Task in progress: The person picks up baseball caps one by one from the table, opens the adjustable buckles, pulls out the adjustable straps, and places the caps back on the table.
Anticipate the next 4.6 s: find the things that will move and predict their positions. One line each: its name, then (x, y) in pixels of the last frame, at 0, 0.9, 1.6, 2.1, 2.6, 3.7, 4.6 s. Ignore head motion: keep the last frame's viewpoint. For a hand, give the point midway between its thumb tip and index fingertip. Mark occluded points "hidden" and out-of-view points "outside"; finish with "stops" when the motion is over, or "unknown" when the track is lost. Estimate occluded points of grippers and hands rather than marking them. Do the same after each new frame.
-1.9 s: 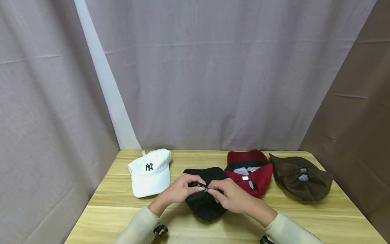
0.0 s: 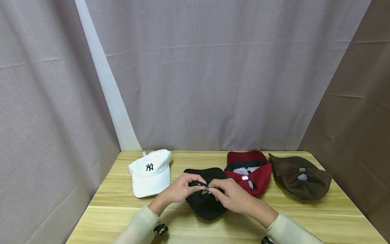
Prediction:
black baseball cap: (206, 193) (206, 193) (206, 193) (206, 193) (206, 193) (208, 193) (211, 185)
left hand: (213, 186) (212, 187) (211, 186) (212, 186) (212, 186) (198, 185) (196, 177)
right hand: (215, 191) (216, 188) (213, 191) (214, 190) (216, 189) (220, 183) (230, 176)

